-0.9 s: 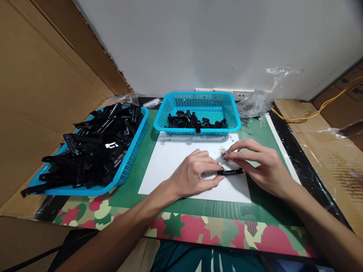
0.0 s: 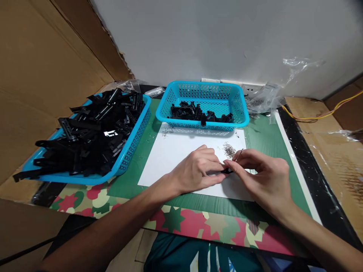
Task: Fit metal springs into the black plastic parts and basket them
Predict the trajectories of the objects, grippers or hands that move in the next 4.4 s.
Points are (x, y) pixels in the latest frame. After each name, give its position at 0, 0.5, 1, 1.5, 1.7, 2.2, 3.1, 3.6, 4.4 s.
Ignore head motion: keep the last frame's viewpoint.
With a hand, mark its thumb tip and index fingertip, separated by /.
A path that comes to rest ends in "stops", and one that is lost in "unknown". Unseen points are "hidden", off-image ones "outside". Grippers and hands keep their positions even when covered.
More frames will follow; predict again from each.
black plastic part: (226, 172) (223, 147) (195, 135) (198, 139) (199, 141) (207, 142) (215, 164) (222, 174) (222, 174)
thin metal rod tool: (238, 156) (253, 131) hidden hidden hidden (222, 159) (241, 160) (236, 171) (234, 169)
left hand: (227, 173)/(224, 176) (214, 151)/(214, 147) (196, 149)/(195, 146) (198, 153)/(205, 154) (202, 155)/(206, 155) (207, 159)/(209, 163) (216, 174)/(221, 164) (223, 188)/(223, 182) (225, 191)/(224, 185)
right hand: (229, 161)/(234, 165) (250, 136)/(243, 137) (219, 146)/(218, 147) (220, 148)/(216, 151) (219, 148)/(215, 150) (212, 158)/(211, 154) (234, 161)/(233, 165) (233, 173)/(233, 178) (232, 172)/(231, 178)

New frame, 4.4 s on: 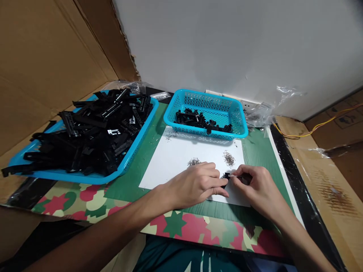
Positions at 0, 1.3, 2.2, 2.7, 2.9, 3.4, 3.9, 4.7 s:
black plastic part: (225, 180) (224, 179) (224, 179) (224, 180) (225, 179) (227, 181) (229, 166) (226, 151)
thin metal rod tool: (234, 176) (243, 162) (234, 174) (234, 175) (242, 171) (234, 172) (240, 174) (247, 166)
left hand: (228, 195)/(226, 190) (226, 192)/(224, 190) (227, 194)/(225, 188) (227, 193)/(224, 190) (226, 193)/(224, 191) (227, 195)/(228, 186) (224, 180)/(230, 173) (228, 172)/(229, 169)
right hand: (233, 178)/(231, 184) (237, 163)/(235, 169) (231, 175)/(235, 184) (231, 176)/(229, 183) (244, 171)/(236, 172) (231, 173)/(230, 176) (236, 175)/(233, 179) (232, 168)/(229, 172)

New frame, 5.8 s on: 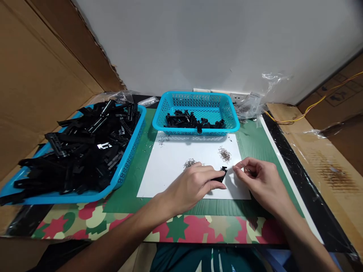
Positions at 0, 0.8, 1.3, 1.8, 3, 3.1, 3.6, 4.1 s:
black plastic part: (221, 175) (222, 176) (222, 175) (222, 175) (224, 171) (222, 170) (172, 115) (170, 119)
thin metal rod tool: (241, 170) (234, 172) (234, 172) (237, 164) (242, 158) (243, 158) hidden hidden
left hand: (226, 185)/(227, 179) (227, 187)/(227, 179) (225, 184)/(227, 177) (223, 181)/(227, 176) (222, 179)/(227, 174) (222, 177)/(226, 171) (182, 113)/(181, 112) (180, 119)/(178, 119)
right hand: (232, 168)/(234, 174) (228, 170)/(231, 176) (232, 173)/(227, 175) (242, 168)/(231, 162) (231, 162)/(232, 166) (240, 156)/(238, 161) (244, 131)/(234, 134) (233, 148)/(229, 152)

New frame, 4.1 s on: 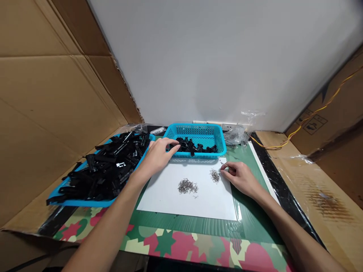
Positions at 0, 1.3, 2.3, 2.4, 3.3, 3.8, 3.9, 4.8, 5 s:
black plastic part: hidden hidden (184, 139) (195, 144) (216, 180) (208, 179) (209, 179) (212, 177) (216, 175)
thin metal rod tool: hidden (233, 169) hidden hidden (224, 171) (225, 173) (223, 174) (225, 170) (236, 165)
left hand: (180, 145)/(179, 145) (118, 155)/(114, 159) (180, 145)/(177, 139) (191, 147)/(190, 144) (216, 181)/(216, 183) (215, 182)/(213, 182) (214, 183)/(214, 183) (212, 178)/(215, 181) (214, 181)/(217, 173)
right hand: (223, 170)/(221, 174) (225, 168)/(227, 172) (223, 175)/(223, 179) (224, 175)/(223, 178) (215, 176)/(219, 180) (213, 179)/(216, 184) (213, 180)/(216, 184) (215, 177)/(218, 179) (224, 173)/(231, 177)

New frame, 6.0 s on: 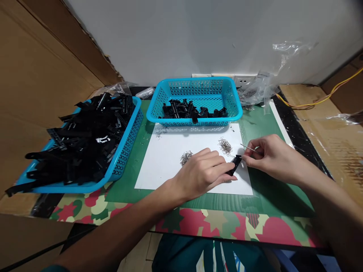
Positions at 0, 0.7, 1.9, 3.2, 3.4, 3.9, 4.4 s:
black plastic part: (234, 165) (232, 166) (232, 166) (183, 124) (183, 126) (217, 136) (208, 153)
thin metal rod tool: (248, 148) (245, 155) (251, 149) (206, 175) (203, 176) (252, 140) (248, 151)
left hand: (237, 179)/(232, 168) (237, 180)/(232, 170) (233, 179)/(231, 172) (183, 130)/(183, 127) (186, 131)/(187, 128) (213, 151)/(219, 149) (226, 155)/(221, 161)
right hand: (241, 160)/(249, 164) (241, 158)/(247, 165) (237, 151)/(244, 154) (208, 172)/(202, 172) (208, 172)/(204, 175) (229, 148)/(227, 148) (226, 155)/(216, 153)

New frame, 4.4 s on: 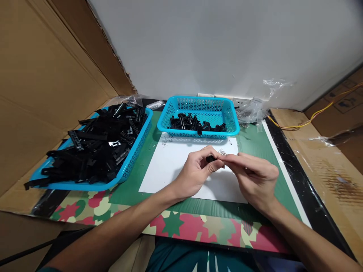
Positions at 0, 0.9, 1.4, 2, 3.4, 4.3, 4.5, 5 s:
black plastic part: (212, 159) (209, 154) (209, 158) (222, 147) (221, 153) (231, 160) (226, 168) (232, 171)
thin metal rod tool: (245, 160) (240, 175) (246, 175) (249, 177) (247, 179) (249, 172) (244, 177) (239, 166)
left hand: (227, 162)/(222, 167) (225, 156)/(218, 163) (225, 161)/(219, 170) (220, 154)/(225, 153) (226, 171)/(216, 142) (227, 168)/(223, 165) (228, 175)/(226, 168) (227, 175)/(227, 170)
right hand: (227, 163)/(219, 160) (226, 162)/(219, 158) (223, 165)/(221, 167) (232, 160)/(228, 159) (229, 165)/(225, 166) (235, 164)/(229, 167) (236, 168)/(229, 171) (239, 160)/(226, 162)

